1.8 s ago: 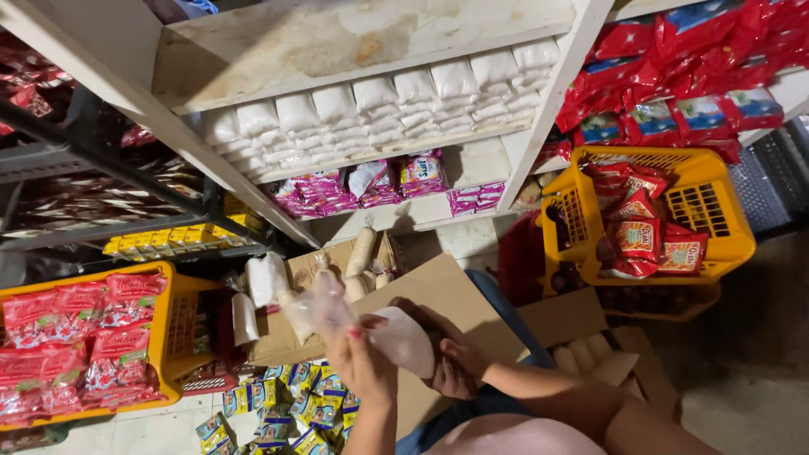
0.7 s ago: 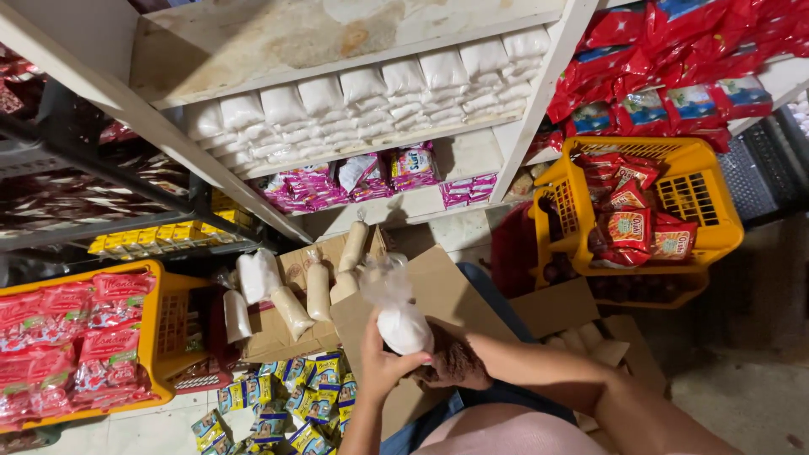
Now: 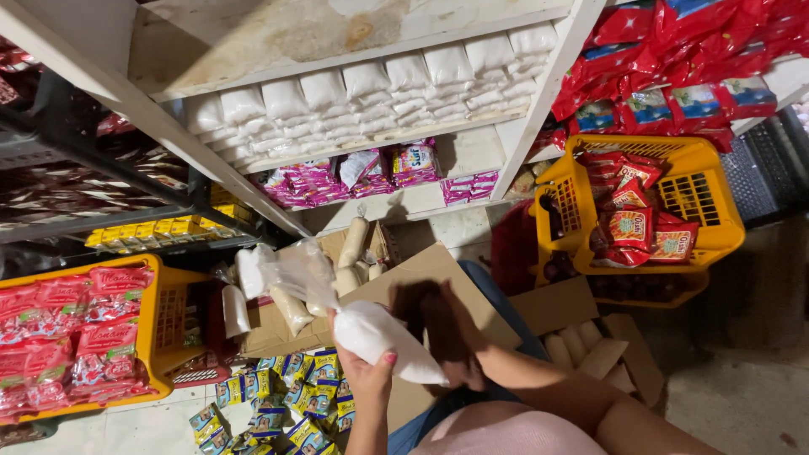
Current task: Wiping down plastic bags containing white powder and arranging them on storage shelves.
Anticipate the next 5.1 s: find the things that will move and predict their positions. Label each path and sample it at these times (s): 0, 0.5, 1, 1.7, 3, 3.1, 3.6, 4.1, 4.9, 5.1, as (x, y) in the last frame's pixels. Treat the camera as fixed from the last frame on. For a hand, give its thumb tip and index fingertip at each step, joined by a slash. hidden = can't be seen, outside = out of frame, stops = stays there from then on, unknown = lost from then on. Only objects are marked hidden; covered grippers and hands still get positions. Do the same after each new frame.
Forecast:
knotted bag of white powder: (383, 339) (424, 324) (424, 318) (432, 323) (435, 342) (435, 345) (424, 324) (412, 325) (420, 329) (423, 338)
brown cloth: (450, 341) (458, 349) (459, 348) (462, 340) (466, 338) (465, 341) (412, 300) (430, 320) (450, 332) (451, 337)
left hand: (398, 350)/(338, 309) (450, 330)/(420, 282) (449, 311)/(392, 261) (460, 319)/(426, 268) (407, 289)/(418, 286) (409, 293)/(419, 292) (422, 330)/(418, 323) (413, 325)/(417, 320) (433, 334)/(436, 324) (435, 341)/(440, 332)
right hand: (430, 291)/(395, 306) (461, 291)/(405, 297) (437, 286)/(401, 300) (456, 310)/(433, 293) (450, 297)/(424, 295) (448, 300)/(423, 294) (429, 359)/(415, 307) (425, 355)/(420, 300) (442, 360)/(433, 307) (446, 357)/(432, 316)

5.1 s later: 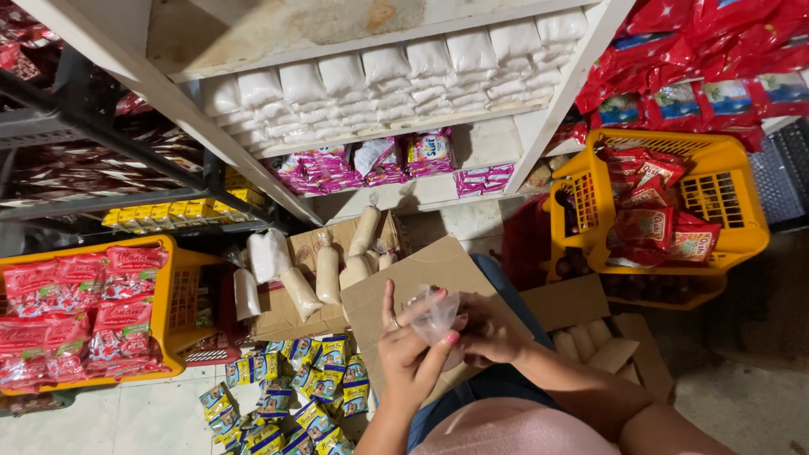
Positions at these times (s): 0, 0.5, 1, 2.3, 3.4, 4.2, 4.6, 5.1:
knotted bag of white powder: (439, 331) (417, 344) (408, 346) (386, 324) (383, 312) (427, 322) (397, 316) (397, 304)
brown cloth: (465, 331) (452, 337) (457, 345) (453, 359) (419, 314) (455, 307) (425, 306) (430, 305)
left hand: (453, 336)/(458, 327) (401, 320)/(415, 318) (311, 355)/(379, 298) (340, 331)/(385, 283) (382, 345)/(382, 288) (430, 350)/(428, 292) (404, 349)/(392, 290) (395, 328)/(400, 287)
right hand: (459, 351)/(446, 309) (446, 376)/(419, 316) (451, 369)/(414, 321) (428, 329)/(419, 309) (418, 374)/(410, 309) (439, 370)/(448, 315) (419, 363)/(417, 316) (417, 361)/(433, 317)

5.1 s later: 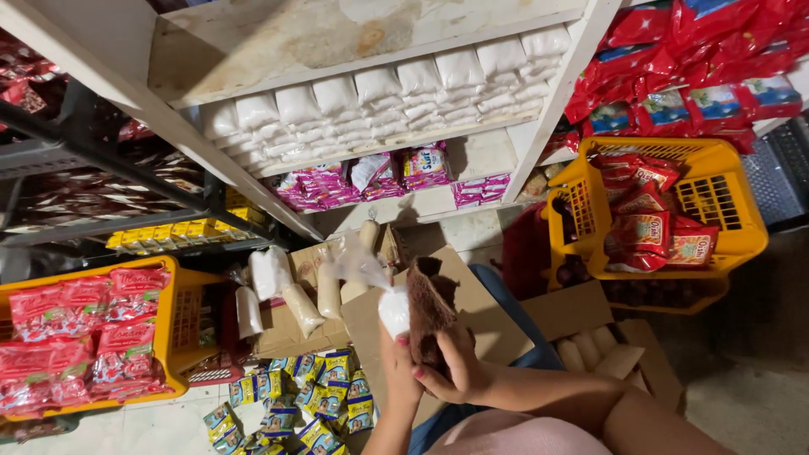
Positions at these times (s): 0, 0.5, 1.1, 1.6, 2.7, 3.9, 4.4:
knotted bag of white powder: (396, 312) (383, 322) (414, 334) (456, 351) (441, 330) (387, 324) (430, 328)
brown cloth: (429, 312) (413, 318) (443, 307) (402, 296) (474, 361) (466, 366) (466, 366)
left hand: (394, 336)/(399, 295) (386, 344)/(389, 303) (422, 361)/(406, 306) (489, 390)/(464, 335) (463, 359)/(441, 297) (328, 312)/(373, 275) (398, 318)/(431, 280)
right hand: (417, 369)/(432, 325) (405, 367)/(402, 316) (446, 370)/(446, 313) (475, 357)/(436, 330) (480, 322)/(465, 313) (452, 348)/(419, 320) (458, 351)/(434, 328)

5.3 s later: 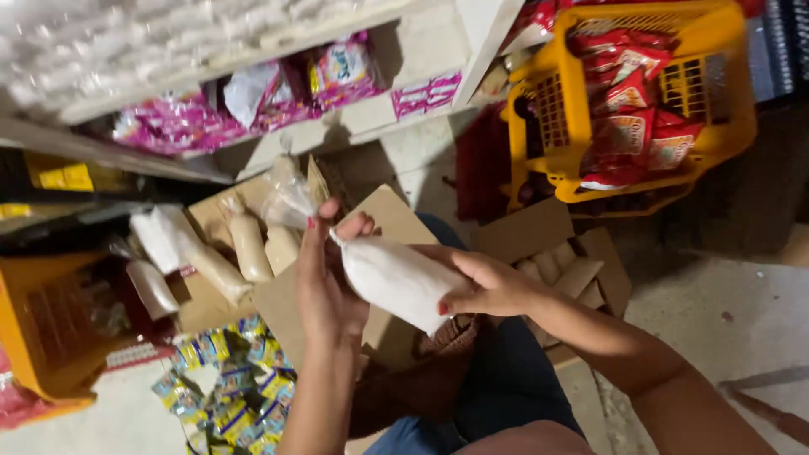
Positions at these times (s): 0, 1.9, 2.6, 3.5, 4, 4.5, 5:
knotted bag of white powder: (398, 281) outside (428, 17) (440, 273) (452, 276) (442, 260) (472, 240)
flat cardboard sheet: (367, 291) (367, 291) (367, 291) (371, 306) (393, 297) (394, 300) (392, 305)
left hand: (312, 223)/(336, 207) (451, 116)/(458, 97) (420, 277)/(427, 253) (342, 354)/(286, 352) (356, 348)/(298, 336) (346, 349)/(297, 332) (319, 346)/(286, 331)
right hand: (440, 317)/(411, 248) outside outside (470, 296)/(442, 290) (482, 290)/(456, 283) (478, 282)/(448, 256) (500, 260)/(466, 256)

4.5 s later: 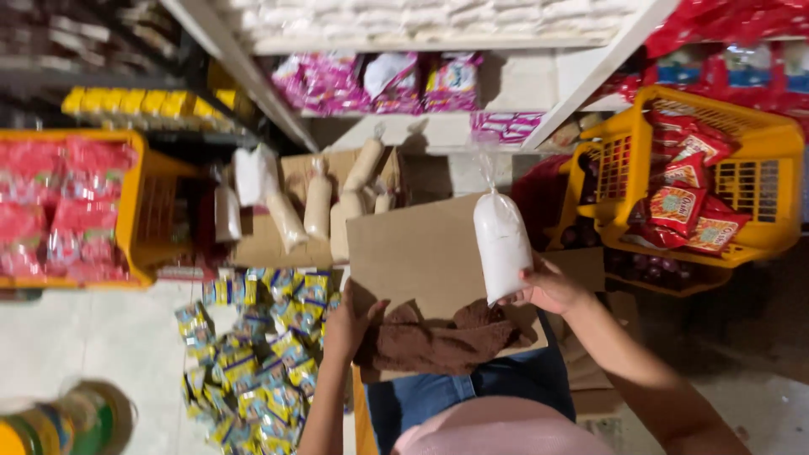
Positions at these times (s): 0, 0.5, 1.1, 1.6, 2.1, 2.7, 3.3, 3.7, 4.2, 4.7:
knotted bag of white powder: (502, 244) (532, 236) (508, 250) (482, 261) (535, 222) outside outside outside outside hidden
flat cardboard sheet: (436, 281) (435, 282) (436, 279) (435, 276) (454, 267) (454, 267) (454, 267) (454, 267) (454, 267) (435, 300)
left hand: (384, 305)/(345, 278) (365, 292)/(340, 271) (381, 290)/(357, 265) (387, 296)/(362, 268) (434, 244)/(406, 195) (663, 13)/outside outside outside (465, 238)/(479, 202) (363, 367)/(348, 351)
right hand: (527, 274)/(502, 249) (550, 263)/(517, 256) (526, 275)/(499, 263) (497, 282)/(490, 265) (551, 252)/(528, 218) outside outside outside (544, 69)/(549, 31) (506, 235)/(494, 224)

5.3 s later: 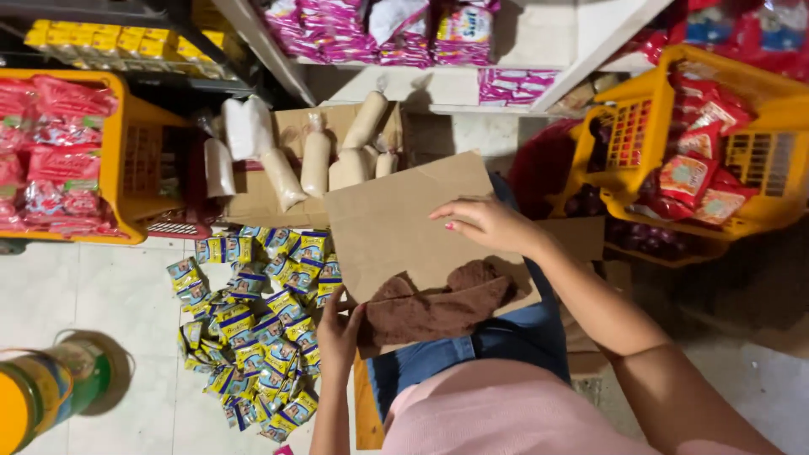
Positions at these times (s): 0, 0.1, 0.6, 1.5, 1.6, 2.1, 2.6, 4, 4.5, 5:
brown cloth: (432, 307) (432, 307) (432, 307) (432, 307) (432, 307) (432, 307) (432, 307) (432, 307) (432, 307) (427, 284)
second bag of white powder: (258, 125) (258, 125) (258, 125) (258, 125) (258, 125) (258, 125) (256, 130) (281, 128) (406, 159) (411, 240)
left hand: (359, 309)/(341, 288) (361, 313)/(345, 291) (410, 268)/(383, 227) (378, 221)/(363, 198) (363, 212)/(343, 193) (288, 155)/(261, 165) (283, 155)/(251, 162) (302, 191)/(301, 188) (409, 213)/(407, 193) (332, 236)/(385, 213)
right hand: (449, 228)/(432, 218) (434, 238)/(418, 225) (448, 263)/(437, 239) (435, 186)/(417, 173) (404, 174)/(386, 162) (306, 172)/(300, 147) (303, 168)/(308, 148) (343, 157)/(339, 147) (432, 146)/(416, 147) (425, 286)/(416, 240)

